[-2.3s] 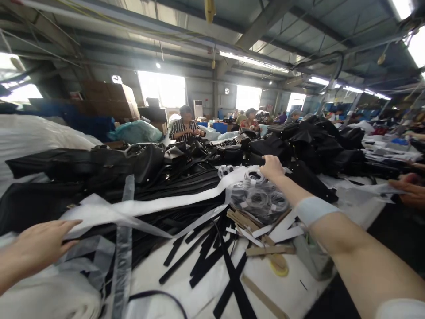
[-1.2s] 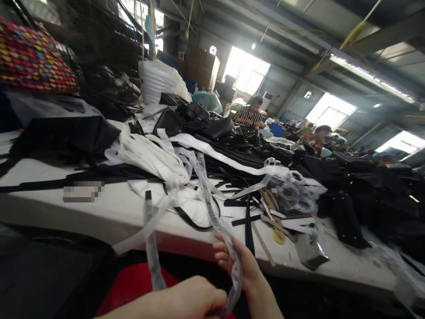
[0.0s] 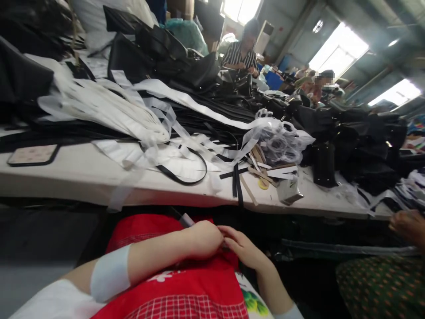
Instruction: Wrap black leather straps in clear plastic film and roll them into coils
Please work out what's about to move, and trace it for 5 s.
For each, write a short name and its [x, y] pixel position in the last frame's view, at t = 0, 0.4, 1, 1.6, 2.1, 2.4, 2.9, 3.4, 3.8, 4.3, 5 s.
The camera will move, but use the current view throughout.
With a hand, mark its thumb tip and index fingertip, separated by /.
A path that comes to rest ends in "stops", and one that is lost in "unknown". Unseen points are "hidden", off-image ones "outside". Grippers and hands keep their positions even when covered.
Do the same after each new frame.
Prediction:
black strap in clear plastic sleeve: [188, 222] [224, 221] [225, 205] [237, 208] [247, 215] [233, 204] [236, 220] [231, 182] [230, 191] [237, 212] [227, 191]
left hand: [217, 247]/[214, 251] [203, 202]/[188, 222] [217, 161]/[225, 160] [253, 196]/[255, 213] [254, 213]/[245, 231] [251, 189]/[257, 196] [252, 202]/[242, 227] [231, 166]/[239, 176] [240, 165]/[246, 169] [251, 197]/[239, 215] [235, 162]/[239, 168]
right hand: [230, 239]/[223, 232] [247, 225]/[254, 236] [231, 232]/[223, 239] [244, 221]/[236, 209] [263, 218]/[261, 208] [229, 235]/[223, 238] [253, 238]/[247, 216] [255, 224]/[252, 218] [240, 232]/[228, 233] [250, 217]/[243, 222] [236, 228]/[224, 230]

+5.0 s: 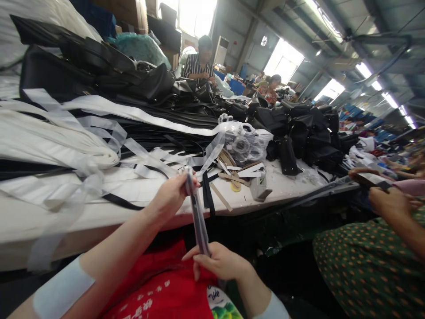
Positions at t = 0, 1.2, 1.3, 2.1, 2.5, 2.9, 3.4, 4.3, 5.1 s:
black strap in clear plastic sleeve: [196, 206] [208, 261] [198, 269] [185, 268] [180, 267] [179, 262] [177, 264] [181, 264] [179, 268]
brown and white paper strip: [221, 197] [221, 197] [221, 197] [221, 197] [216, 191] [215, 190] [221, 186] [183, 220] [179, 241]
left hand: [189, 176]/[195, 181] [201, 230]/[205, 219] [205, 248]/[209, 232] [193, 241]/[198, 246] [188, 239]/[193, 243] [187, 235]/[192, 240] [187, 236]/[191, 241] [188, 238]/[194, 243] [182, 237]/[189, 243]
right hand: [201, 250]/[191, 255] [204, 256]/[212, 253] [202, 266]/[211, 260] [190, 257]/[192, 245] [221, 198]/[222, 197] [221, 197]/[222, 199] [226, 194]/[224, 195] [202, 230]/[196, 226] [208, 233]/[198, 239]

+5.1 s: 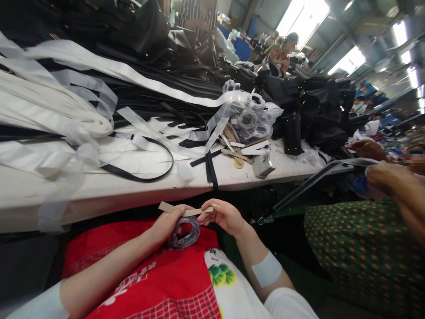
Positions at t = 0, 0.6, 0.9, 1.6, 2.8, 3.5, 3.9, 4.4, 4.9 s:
brown and white paper strip: [186, 211] [184, 213] [188, 213] [188, 213] [183, 206] [192, 209] [199, 229] [187, 219] [187, 211]
brown paper strip: hidden [209, 217] [207, 210] [237, 162] [221, 163] stops
left hand: [187, 207]/[193, 212] [187, 208]/[194, 213] [188, 209]/[194, 214] [194, 217]/[195, 217] [190, 210]/[189, 216] [190, 204]/[192, 213] [188, 204]/[191, 212] [189, 208]/[193, 215] [191, 212]/[186, 224]
right hand: [213, 205]/[203, 210] [209, 208]/[205, 218] [204, 206]/[205, 213] [235, 167]/[228, 178] [197, 210]/[193, 196] [204, 211]/[205, 217] [212, 226]/[220, 234] [191, 221]/[196, 221] [189, 201]/[191, 205]

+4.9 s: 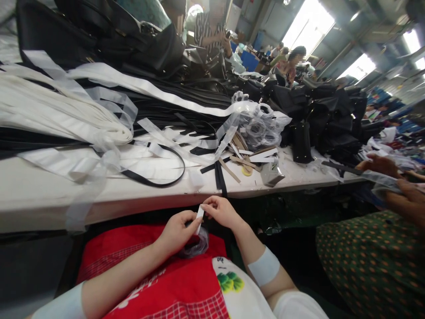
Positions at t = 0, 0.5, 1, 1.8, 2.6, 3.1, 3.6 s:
black strap in clear plastic sleeve: [195, 242] [193, 242] [197, 239] [197, 223] [203, 222] [206, 221] [207, 214]
left hand: [202, 218]/[197, 230] [201, 218]/[198, 229] [204, 221]/[198, 215] [203, 208]/[201, 208] unknown
right hand: [200, 207]/[201, 211] [198, 209]/[200, 219] [199, 224]/[201, 220] [272, 177]/[268, 177] [288, 176]/[284, 179] [274, 183]/[274, 189] [209, 215]/[208, 220]

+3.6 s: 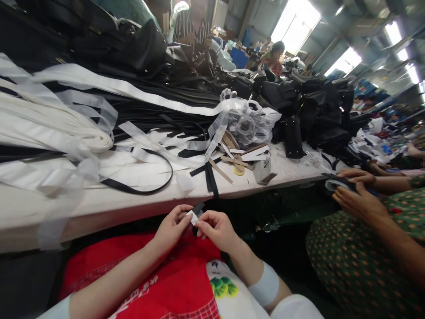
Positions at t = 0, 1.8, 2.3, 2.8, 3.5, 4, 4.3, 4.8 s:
black strap in clear plastic sleeve: [196, 220] [206, 197] [277, 98] hidden hidden hidden hidden hidden
long clear plastic film strip: [217, 136] [217, 136] [217, 136] [217, 136] [208, 148] [202, 169] [190, 194] [211, 164]
right hand: [197, 222]/[197, 227] [195, 210]/[203, 207] [270, 101]/[273, 102] unknown

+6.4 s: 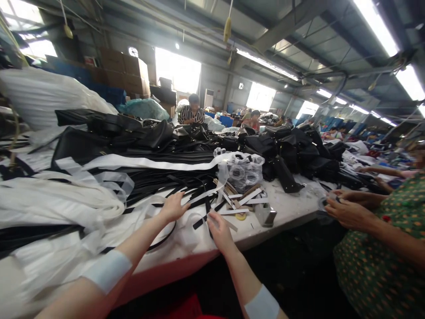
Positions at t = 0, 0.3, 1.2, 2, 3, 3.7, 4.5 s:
long clear plastic film strip: [205, 197] [210, 193] [198, 274] [194, 256] [112, 268] [187, 276] [180, 274]
left hand: [189, 203]/[185, 193] [205, 197]/[194, 197] [190, 315]/outside [189, 262]/[194, 265] [72, 201]/[90, 210] [192, 302]/outside [176, 247]/[185, 250]
right hand: [209, 220]/[208, 214] [209, 223]/[208, 216] [207, 218]/[204, 221] [204, 234]/[203, 237] outside [186, 257]/[176, 256] [181, 268]/[169, 286]

